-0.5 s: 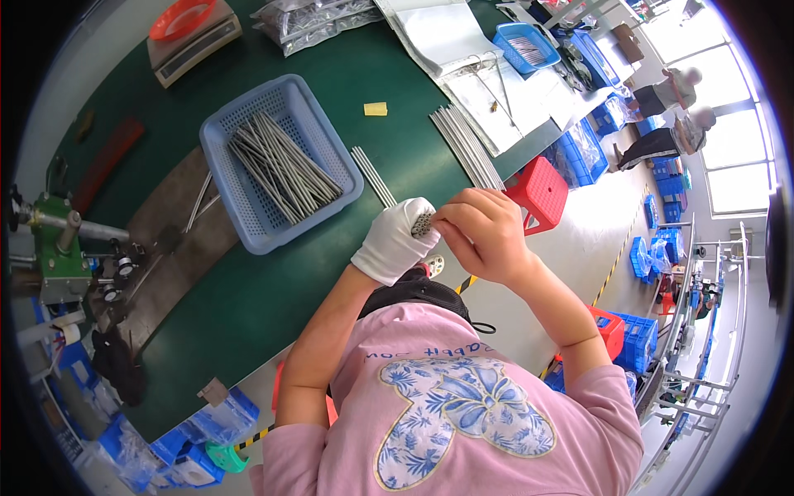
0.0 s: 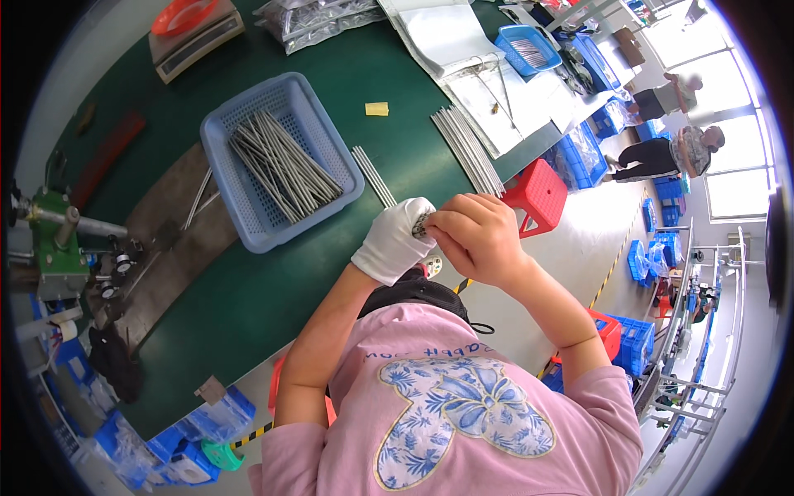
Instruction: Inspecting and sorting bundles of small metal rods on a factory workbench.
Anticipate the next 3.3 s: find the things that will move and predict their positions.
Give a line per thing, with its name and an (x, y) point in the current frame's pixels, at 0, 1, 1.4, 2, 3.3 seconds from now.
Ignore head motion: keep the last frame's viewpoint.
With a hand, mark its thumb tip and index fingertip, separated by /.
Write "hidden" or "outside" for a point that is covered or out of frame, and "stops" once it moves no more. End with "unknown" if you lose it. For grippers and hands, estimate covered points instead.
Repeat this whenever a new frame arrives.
bundle of thin metal rods: (422, 226) (424, 226) (423, 226) (426, 224) (283, 203)
left hand: (437, 228)/(425, 224) (439, 231)/(428, 225) (438, 228)/(428, 223) (439, 231)/(428, 224) (284, 206)/(283, 199)
right hand: (437, 231)/(438, 226) (441, 229)/(441, 223) (439, 231)/(436, 223) (439, 233)/(439, 229) (528, 320)/(527, 320)

